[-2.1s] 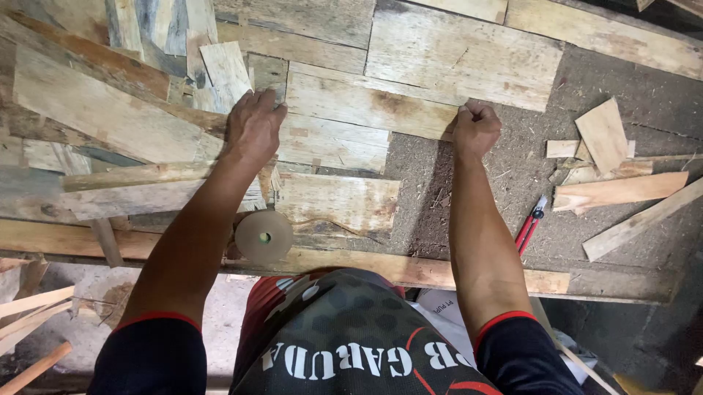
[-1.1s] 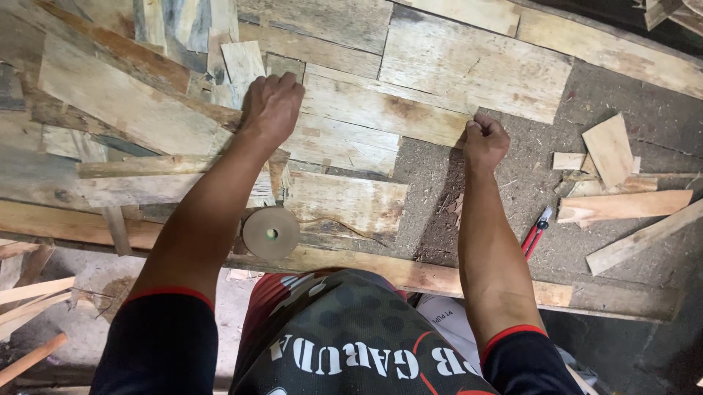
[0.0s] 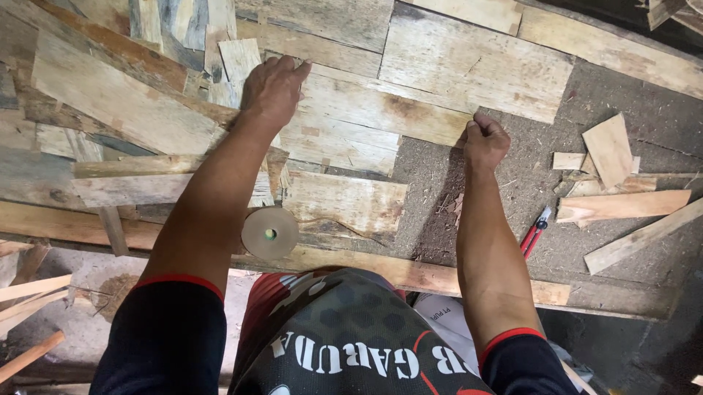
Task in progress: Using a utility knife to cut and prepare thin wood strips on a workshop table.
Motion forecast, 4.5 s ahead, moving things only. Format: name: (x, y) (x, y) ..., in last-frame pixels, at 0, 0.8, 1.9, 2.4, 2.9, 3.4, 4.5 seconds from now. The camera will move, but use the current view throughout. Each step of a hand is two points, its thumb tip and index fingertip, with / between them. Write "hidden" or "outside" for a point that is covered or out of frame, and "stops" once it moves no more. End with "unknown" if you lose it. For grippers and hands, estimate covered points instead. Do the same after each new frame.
left hand: (300, 94)/(307, 61) (291, 77)/(304, 58) (288, 74)/(303, 51) (291, 72)/(306, 42) (444, 117)/(464, 96) (459, 124)/(468, 101) (463, 130)/(470, 110)
right hand: (472, 121)/(474, 115) (464, 127)/(476, 110) (464, 124)/(469, 114) (457, 126)/(471, 115) (459, 127)/(477, 116) (471, 129)/(476, 117) (582, 199)/(606, 195)

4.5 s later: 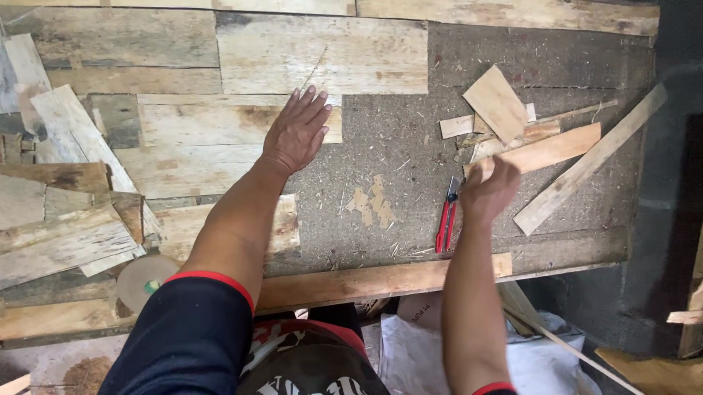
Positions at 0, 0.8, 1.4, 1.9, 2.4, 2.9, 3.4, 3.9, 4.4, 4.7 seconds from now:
narrow pale wood strip: (466, 125) (484, 124) (529, 116) (470, 109) (418, 103) (324, 104) stops
left hand: (327, 128)/(329, 106) (330, 129)/(333, 108) (329, 128)/(332, 106) (327, 128)/(331, 107) (323, 127)/(324, 105) (312, 122)/(321, 104) (306, 121)/(310, 102) (326, 126)/(321, 96) stops
right hand: (478, 168)/(496, 158) (457, 138)/(450, 119) (531, 149)/(535, 150) (467, 168)/(475, 162) (399, 163)/(411, 161) (331, 164)/(333, 149) (315, 171)/(329, 151) (320, 170)/(333, 152) stops

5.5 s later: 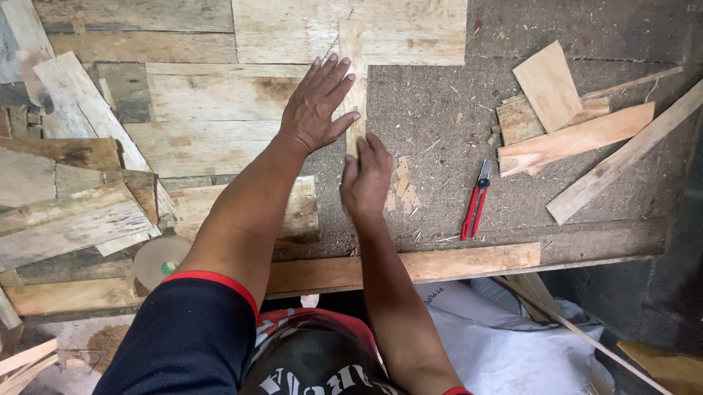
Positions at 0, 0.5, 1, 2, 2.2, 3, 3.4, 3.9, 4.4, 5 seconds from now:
red utility knife: (477, 201) (477, 190) (471, 180) (363, 100) (363, 100) (362, 119) (364, 123) (365, 143) (370, 125) (360, 97)
right hand: (354, 157)/(362, 139) (460, 199)/(484, 191) (455, 180)/(466, 170) (367, 106)/(369, 84) (370, 97)/(368, 86) (368, 120)/(368, 107) (374, 127)/(369, 117) (373, 157)/(368, 144) (380, 135)/(374, 110) (365, 108)/(369, 82)

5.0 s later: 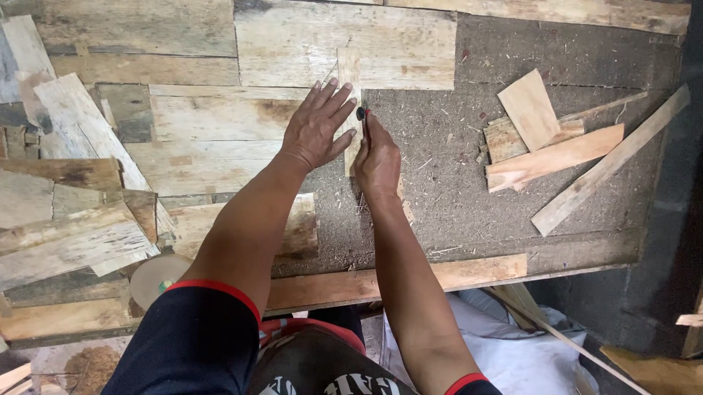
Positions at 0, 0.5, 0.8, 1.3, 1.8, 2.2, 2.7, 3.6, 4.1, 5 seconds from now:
red utility knife: (365, 125) (366, 123) (364, 134) (366, 158) (372, 168) (375, 129) (365, 124) (363, 146) (362, 172) (364, 124)
right hand: (368, 134)/(371, 110) (374, 131)/(370, 111) (372, 144)/(368, 123) (383, 171)/(372, 150) (385, 171)/(375, 162) (385, 139)/(380, 113) (369, 133)/(368, 108) (375, 159)/(370, 134) (373, 178)/(367, 165) (369, 136)/(369, 111)

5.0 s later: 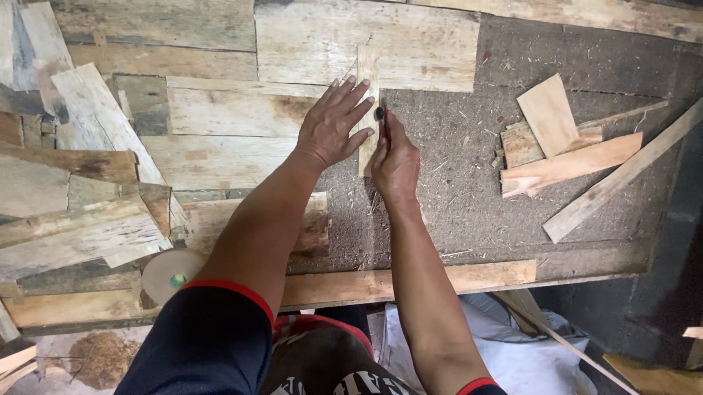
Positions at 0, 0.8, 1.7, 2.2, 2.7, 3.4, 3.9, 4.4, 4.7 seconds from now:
red utility knife: (383, 124) (380, 119) (377, 153) (379, 168) (383, 124) (378, 129) (376, 178) (387, 147) (380, 158)
right hand: (388, 136)/(389, 110) (389, 122)/(385, 109) (397, 169)/(385, 144) (391, 175)/(384, 164) (389, 133)/(390, 111) (390, 135)/(383, 117) (386, 188)/(382, 167) (373, 167)/(394, 138) (359, 171)/(409, 147)

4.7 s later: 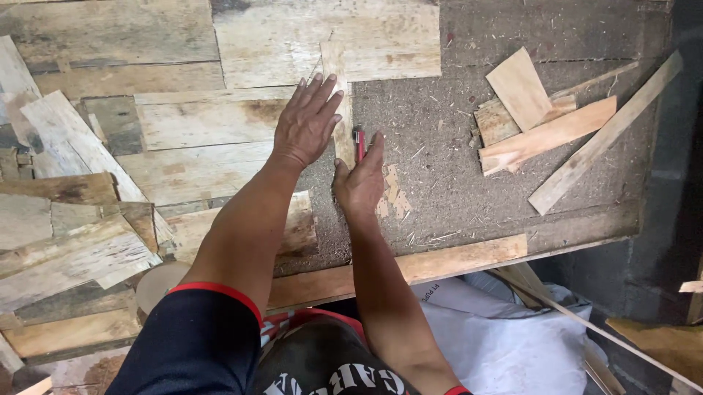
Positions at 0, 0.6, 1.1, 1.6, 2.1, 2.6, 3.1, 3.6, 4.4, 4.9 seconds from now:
red utility knife: (359, 147) (388, 148) (483, 168) (463, 167) stops
narrow pale wood strip: (342, 108) (376, 110) (467, 132) (461, 126) stops
left hand: (341, 119)/(341, 94) (319, 111)/(336, 78) (325, 111)/(333, 97) (318, 109)/(331, 91) stops
right hand: (341, 162)/(386, 133) (368, 160)/(375, 155) (463, 175)/(496, 174) (356, 106)/(358, 98) (346, 92)/(356, 89) (343, 87)/(353, 87) (348, 86)/(351, 85) (379, 94)/(376, 89) (347, 90)/(349, 95) (426, 102)/(426, 99)

